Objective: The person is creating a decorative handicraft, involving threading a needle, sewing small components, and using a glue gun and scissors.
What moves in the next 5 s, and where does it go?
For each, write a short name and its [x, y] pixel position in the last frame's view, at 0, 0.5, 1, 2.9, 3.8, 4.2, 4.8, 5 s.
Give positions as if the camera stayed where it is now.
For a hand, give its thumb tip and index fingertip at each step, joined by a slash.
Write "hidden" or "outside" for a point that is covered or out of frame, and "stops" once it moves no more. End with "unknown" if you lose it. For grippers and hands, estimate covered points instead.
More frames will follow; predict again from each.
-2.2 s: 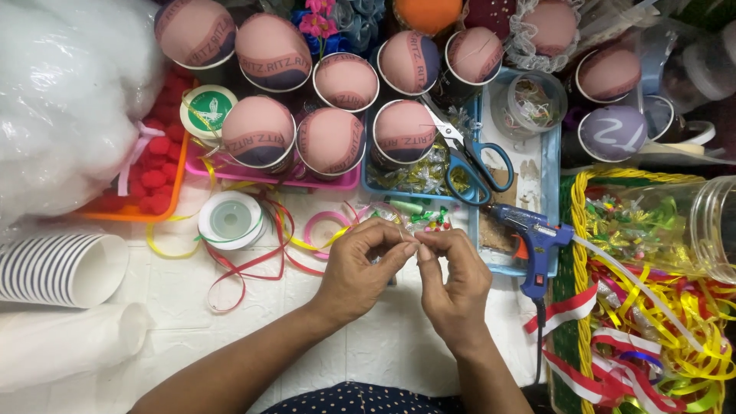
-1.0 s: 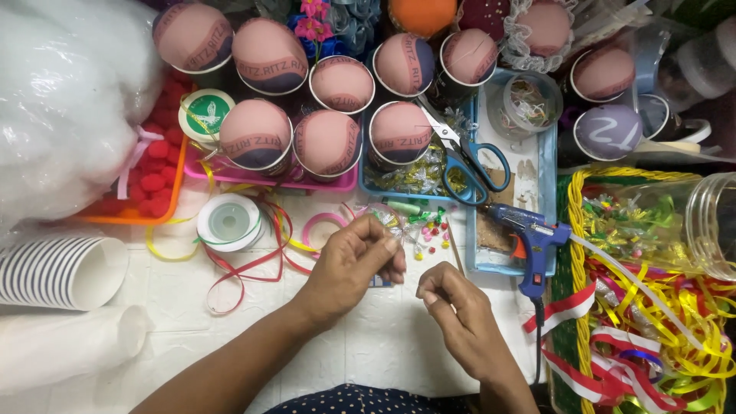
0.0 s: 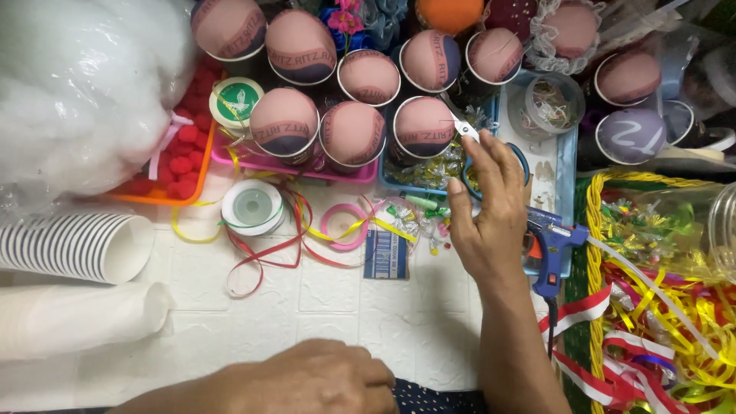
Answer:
short thin red ribbon: hidden hidden hidden [391, 242] [433, 162] [448, 173] stops
left hand: outside/[387, 397] [365, 236]/[363, 207] [356, 230]/[345, 202] [376, 264]/[375, 262] [410, 189]/[411, 192] [432, 190]/[430, 193] stops
right hand: [458, 180]/[468, 142] [525, 214]/[544, 144] [546, 241]/[561, 181] unknown

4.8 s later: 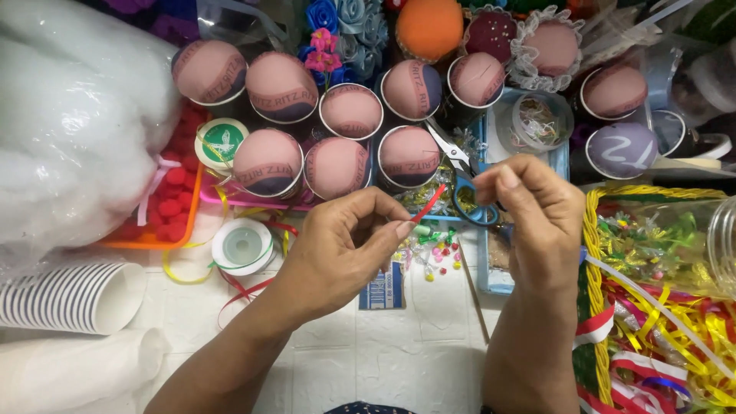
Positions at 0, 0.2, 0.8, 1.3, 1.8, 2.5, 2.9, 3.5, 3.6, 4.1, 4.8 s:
short thin red ribbon: [428, 205] [432, 204] [419, 233] [425, 214] [426, 210] [410, 213] [410, 210] [416, 222] [416, 227] stops
left hand: [408, 227]/[407, 231] [409, 226]/[409, 229] [397, 208]/[423, 226] [415, 226]/[416, 242] [412, 218]/[412, 233] [406, 214]/[416, 208] [407, 216]/[412, 217] [414, 218]/[420, 242] [419, 224]/[418, 244] [416, 224]/[412, 245] [406, 216]/[415, 239]
right hand: [499, 175]/[479, 184] [455, 190]/[431, 195] [455, 199]/[447, 202] [459, 199]/[436, 199] [426, 210]/[424, 215] [443, 212]/[414, 206] [429, 207]/[420, 199] [426, 209]/[432, 217] [423, 208]/[429, 216] [420, 207]/[426, 222] [424, 207]/[431, 213]

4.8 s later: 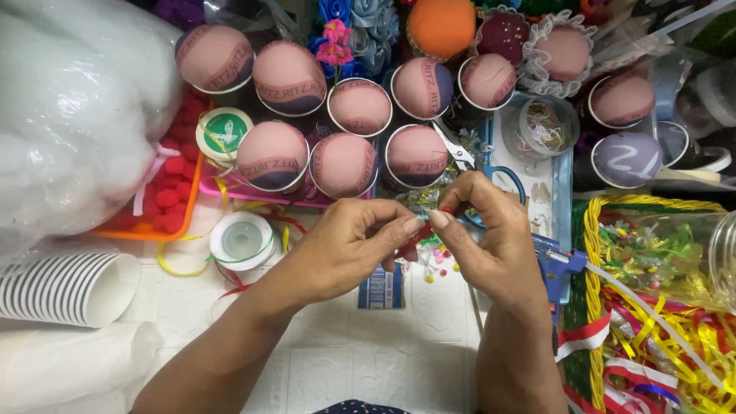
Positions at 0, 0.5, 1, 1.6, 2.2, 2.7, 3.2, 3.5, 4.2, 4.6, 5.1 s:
short thin red ribbon: [422, 232] [425, 223] [427, 220] [426, 223] [426, 216] [426, 212] [420, 212] [408, 224] [422, 211] [413, 205] hidden
left hand: [415, 217]/[422, 241] [413, 227]/[420, 229] [411, 227]/[420, 229] [419, 229]/[426, 226] [419, 222]/[427, 220] [417, 218]/[424, 212] [413, 216]/[419, 211] [411, 202]/[423, 216] [411, 212]/[419, 213] [405, 206]/[413, 207] [417, 213]/[423, 213]
right hand: [434, 209]/[440, 216] [437, 212]/[442, 212] [443, 201]/[436, 212] [429, 209]/[428, 222] [434, 211]/[426, 215] [435, 205]/[423, 207] [427, 206]/[416, 207] [432, 206]/[421, 206] [431, 207]/[420, 208] [545, 183]/[536, 177] [449, 152]/[452, 144]

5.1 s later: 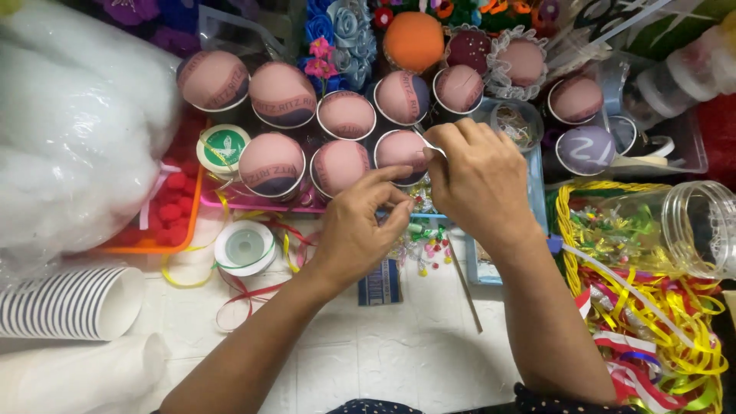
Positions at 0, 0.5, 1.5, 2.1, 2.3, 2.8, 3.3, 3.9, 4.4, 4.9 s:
short thin red ribbon: hidden hidden [430, 223] [407, 227] [407, 228] [407, 229] [407, 229] [408, 231] [408, 235] [397, 231]
sewing needle with thread: hidden hidden [441, 223] [413, 227] [412, 227] [412, 229] [412, 229] [413, 231] [411, 232] hidden
left hand: [409, 203]/[414, 203] [409, 212]/[407, 208] [424, 224]/[431, 225] [399, 228]/[406, 231] [400, 228]/[406, 232] [402, 232]/[407, 236] [401, 231]/[407, 237] [404, 233]/[408, 236] [403, 235]/[408, 238] [397, 235]/[402, 238]
right hand: [433, 149]/[434, 142] [443, 162]/[447, 156] [454, 218]/[442, 218] [425, 230]/[407, 224] [425, 231]/[408, 225] [424, 233]/[408, 227] [424, 233]/[409, 228] [425, 234]/[410, 229] [421, 232]/[408, 230] [419, 228]/[403, 221]

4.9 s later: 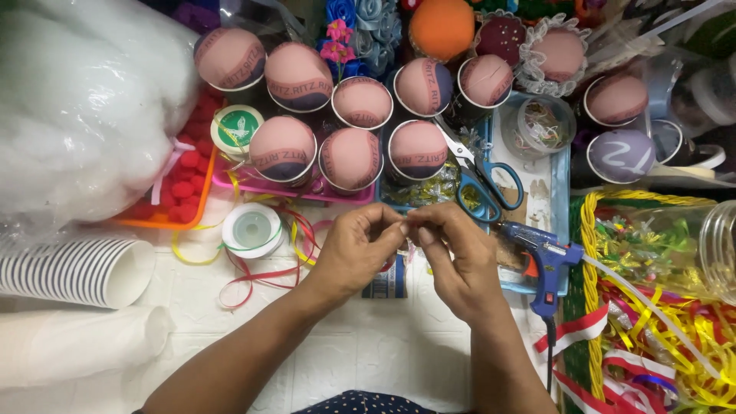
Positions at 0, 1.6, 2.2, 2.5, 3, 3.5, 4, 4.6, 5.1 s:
short thin red ribbon: [405, 228] [389, 241] [401, 257] [402, 257] [395, 258] [393, 250] [399, 257] stops
left hand: [405, 231]/[410, 235] [381, 240]/[388, 242] [395, 261]/[400, 259] [395, 263]/[398, 261] [390, 260]/[396, 263] [388, 256]/[396, 254] [391, 260]/[396, 257] [392, 264]/[397, 258] [387, 264]/[392, 267]

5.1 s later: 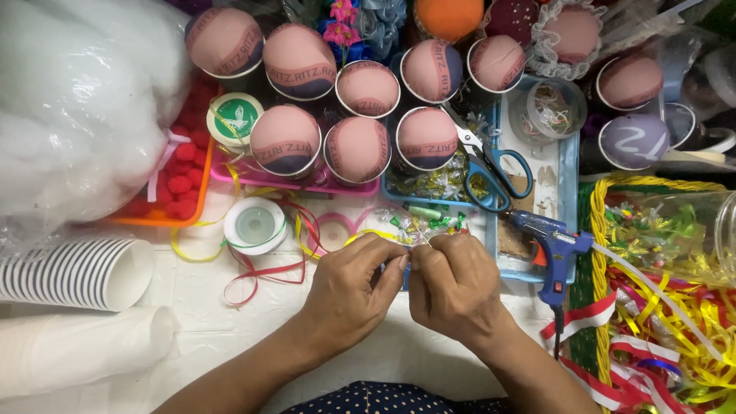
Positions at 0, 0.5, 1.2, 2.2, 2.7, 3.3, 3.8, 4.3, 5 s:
short thin red ribbon: [408, 253] [401, 261] [392, 271] [413, 259] [421, 266] [416, 262] [412, 256] [414, 255] [403, 248]
sewing needle with thread: [423, 239] [417, 245] [412, 244] [427, 238] [433, 246] [419, 257] hidden hidden hidden
left hand: [400, 258]/[405, 260] [399, 253]/[403, 257] [393, 247]/[399, 262] [409, 263]/[405, 266] [413, 270]/[420, 265] [407, 263]/[412, 261] [404, 257]/[404, 259] [405, 260]/[408, 262] [395, 249]/[406, 255]
right hand: [422, 256]/[419, 252] [413, 262]/[408, 251] [434, 266]/[423, 245] [428, 257]/[425, 265] [431, 269]/[429, 274] [429, 262]/[425, 257] [424, 258]/[422, 258] [426, 254]/[425, 256] [417, 258]/[407, 252]

